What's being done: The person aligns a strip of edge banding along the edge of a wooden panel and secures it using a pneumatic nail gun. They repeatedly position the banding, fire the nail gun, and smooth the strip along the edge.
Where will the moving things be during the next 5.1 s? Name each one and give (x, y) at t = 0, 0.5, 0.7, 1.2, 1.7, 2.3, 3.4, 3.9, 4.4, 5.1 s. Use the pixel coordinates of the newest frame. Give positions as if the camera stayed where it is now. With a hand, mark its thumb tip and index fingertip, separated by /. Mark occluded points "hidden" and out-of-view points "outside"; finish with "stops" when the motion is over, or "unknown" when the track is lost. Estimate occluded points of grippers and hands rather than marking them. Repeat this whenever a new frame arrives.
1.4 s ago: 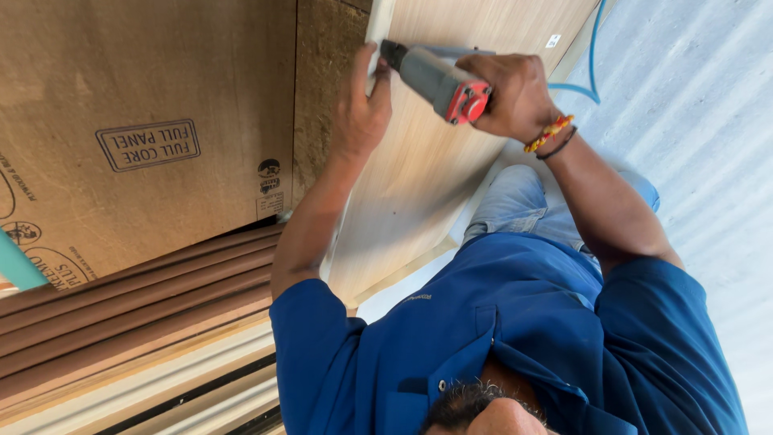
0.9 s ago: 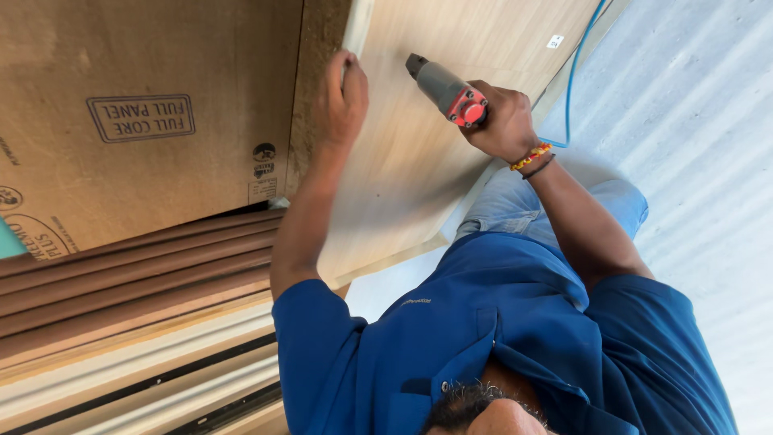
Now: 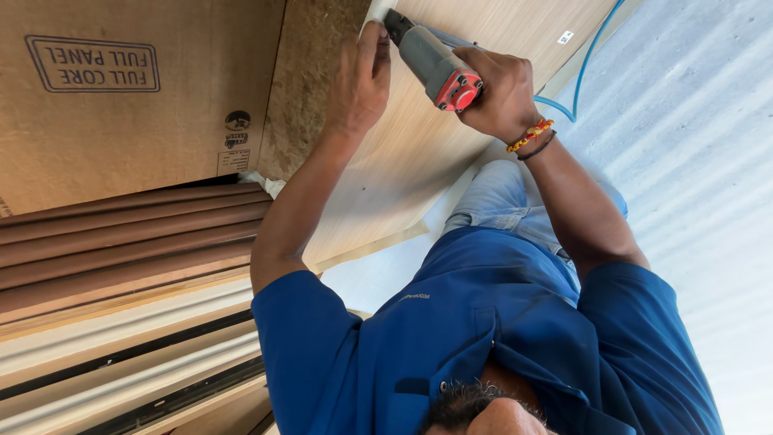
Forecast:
grey and red pneumatic nail gun: (437, 66) (477, 68) (463, 77) (442, 91) (438, 99) (664, 148) (587, 194) (521, 195) (484, 156) (463, 165)
cream edge banding strip: (376, 14) (375, 23) (373, 24) (337, 139) (336, 139) (367, 59) (413, 139) (411, 154) (415, 143) (445, 143)
left hand: (387, 44)/(378, 22) (357, 24)/(362, 43) (375, 34)/(363, 36) (393, 60)/(387, 20) (394, 61)/(385, 15) (342, 93)/(345, 84) (406, 177)/(387, 130) (410, 168)/(418, 124) (403, 170)/(396, 131) (415, 131)/(438, 111)
right hand: (457, 88)/(455, 54) (482, 95)/(487, 73) (469, 101)/(472, 78) (448, 114)/(452, 79) (444, 123)/(447, 87) (659, 164)/(665, 152) (573, 217)/(598, 197) (503, 210)/(539, 196) (441, 152)/(446, 152) (438, 163)/(432, 170)

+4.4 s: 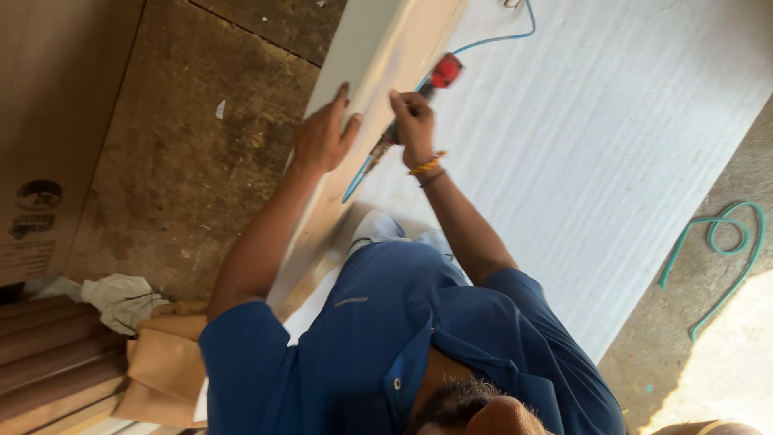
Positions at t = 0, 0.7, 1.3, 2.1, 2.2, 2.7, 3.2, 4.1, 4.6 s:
grey and red pneumatic nail gun: (430, 87) (415, 97) (388, 81) (377, 81) (374, 82) (413, 104) (389, 99) (372, 117) (402, 97)
cream edge banding strip: (366, 87) (388, 91) (355, 102) (347, 85) (349, 77) (331, 85) (328, 75) (311, 87) (304, 98)
left hand: (358, 117)/(343, 82) (360, 82)/(365, 84) (374, 46)/(385, 14) (351, 67)/(352, 28) (356, 73)/(356, 27) (333, 84)/(339, 43) (330, 86)/(333, 40) (307, 101)/(319, 47) (300, 61)/(309, 32)
right hand: (393, 90)/(391, 99) (394, 98)/(384, 115) (369, 84)/(359, 98) (346, 90)/(341, 107) (344, 100)/(344, 108) (420, 131)/(437, 100) (399, 124)/(402, 110) (379, 135)/(381, 117) (380, 123)/(405, 111)

